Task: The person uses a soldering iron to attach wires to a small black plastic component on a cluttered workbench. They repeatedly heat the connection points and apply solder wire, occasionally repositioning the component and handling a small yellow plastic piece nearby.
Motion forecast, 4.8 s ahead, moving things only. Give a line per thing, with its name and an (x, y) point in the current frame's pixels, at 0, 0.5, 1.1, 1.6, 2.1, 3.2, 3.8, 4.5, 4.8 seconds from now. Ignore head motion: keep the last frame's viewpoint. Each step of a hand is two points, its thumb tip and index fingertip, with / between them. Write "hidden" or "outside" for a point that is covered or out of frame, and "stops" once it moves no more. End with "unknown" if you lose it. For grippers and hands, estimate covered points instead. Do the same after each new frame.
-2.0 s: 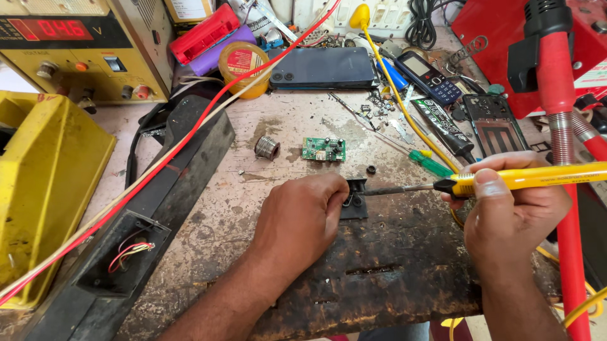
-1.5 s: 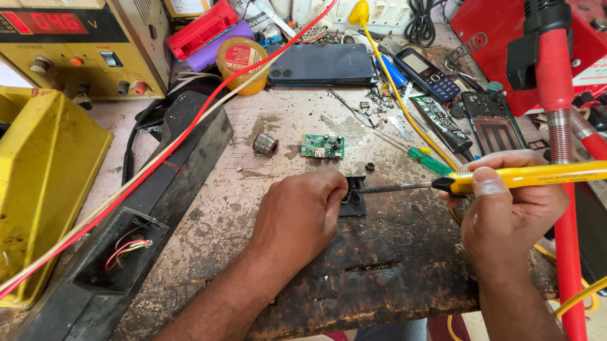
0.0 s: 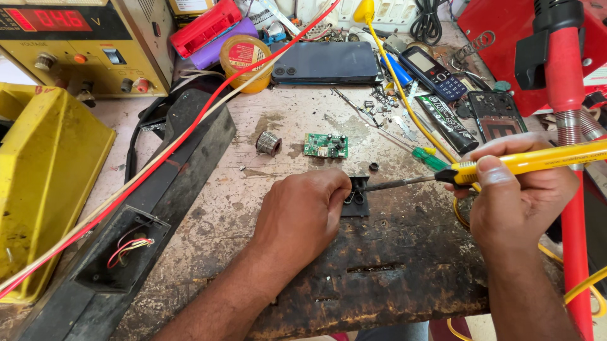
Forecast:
yellow soldering iron: (491, 169) (491, 175) (493, 178) (491, 180) (494, 180) (494, 180) (518, 174) (312, 71) (279, 74)
left hand: (344, 194)/(345, 190) (344, 195)/(345, 191) (345, 195)/(345, 191) (344, 195)/(342, 194) (345, 195)/(342, 194) (345, 195)/(342, 194) (344, 195)/(344, 192) (335, 194)/(340, 192) (329, 194)/(333, 196)
right hand: (487, 158)/(485, 157) (486, 166)/(484, 159) (489, 169)/(481, 167) (487, 171)/(480, 170) (489, 171)/(485, 170) (489, 168)/(487, 172) (524, 172)/(516, 170) (287, 134)/(291, 59) (254, 156)/(264, 68)

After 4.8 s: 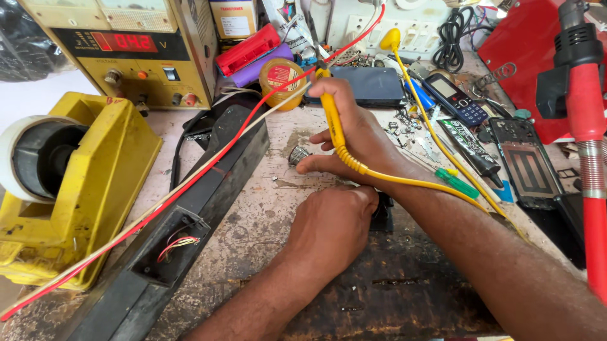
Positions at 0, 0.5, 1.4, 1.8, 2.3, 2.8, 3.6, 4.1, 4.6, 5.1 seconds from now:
yellow soldering iron: (327, 98) (465, 122) outside (601, 306) (593, 302) (593, 302) (590, 302) (580, 300) (584, 304) outside
small spool of solder wire: (300, 156) (420, 162) (439, 193) stops
left hand: (365, 207)/(368, 209) (367, 208)/(369, 206) (378, 208)/(377, 203) stops
right hand: (298, 168)/(315, 92) (420, 169)/(451, 116) outside (598, 294)/(585, 288) (597, 300)/(581, 304) (599, 302)/(585, 304) (594, 306)/(587, 304) (582, 295)/(579, 300) (588, 304)/(579, 306) outside

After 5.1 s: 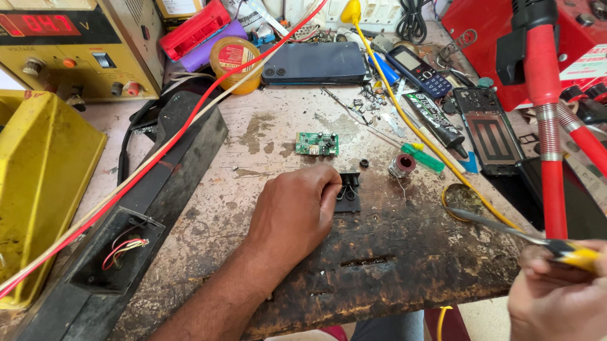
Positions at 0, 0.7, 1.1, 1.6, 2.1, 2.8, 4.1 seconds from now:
yellow soldering iron: (580, 257) outside (596, 261) (594, 239) outside outside (604, 228)
left hand: (336, 188)/(336, 183) (335, 192)/(334, 186) (333, 192)/(333, 186) (357, 195)/(345, 182) (478, 238)/(459, 181) (468, 232)/(448, 173) (471, 230)/(450, 174)
right hand: (598, 251)/(574, 254) outside/(603, 278) outside/(600, 255) (597, 229)/(596, 225) outside/(602, 204) (592, 205)/(586, 208) (595, 216)/(595, 220)

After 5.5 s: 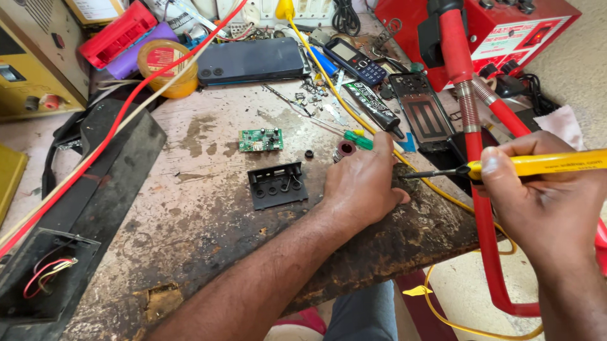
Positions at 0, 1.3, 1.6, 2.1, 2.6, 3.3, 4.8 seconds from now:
yellow soldering iron: (505, 168) (586, 193) (579, 196) (496, 200) (458, 227) (455, 225) (463, 148)
small black plastic panel with wires: (278, 186) (278, 186) (278, 186) (278, 186) (289, 172) (285, 171) (284, 176)
left hand: (406, 199)/(383, 150) (416, 199)/(394, 152) (413, 196)/(397, 182) (305, 167)/(303, 161) (280, 180)/(278, 171) (277, 180)/(275, 170) (282, 168)/(280, 163)
right hand: (492, 153)/(495, 165) outside/(574, 193) (594, 180)/(571, 199) (506, 189)/(497, 189) (460, 220)/(461, 226) (458, 216)/(457, 227) (482, 130)/(469, 125)

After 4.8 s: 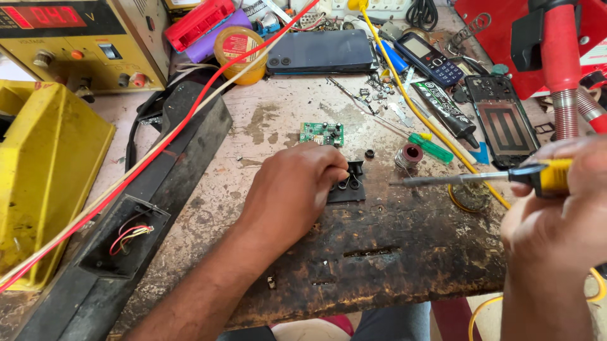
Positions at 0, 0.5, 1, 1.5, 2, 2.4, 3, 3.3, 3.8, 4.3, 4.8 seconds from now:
yellow soldering iron: (560, 176) (417, 166) (411, 160) (419, 150) (520, 154) (479, 151) (467, 153) (463, 151) (463, 141) (462, 151) (467, 155)
small black plastic panel with wires: (346, 184) (333, 175) (333, 175) (333, 175) (337, 164) (336, 164) (333, 165) stops
left hand: (341, 173)/(339, 168) (340, 165)/(339, 154) (351, 187)/(353, 169) (335, 165)/(336, 158) (333, 166)/(332, 166) stops
right hand: (592, 158)/(571, 149) (360, 204)/(399, 169) (369, 180)/(393, 163) (376, 169)/(398, 143) (521, 166)/(513, 151) (489, 140)/(480, 146) (466, 142)/(466, 151) (462, 139)/(462, 150) (463, 126)/(461, 138) (460, 139)/(456, 150) (467, 143)/(464, 152)

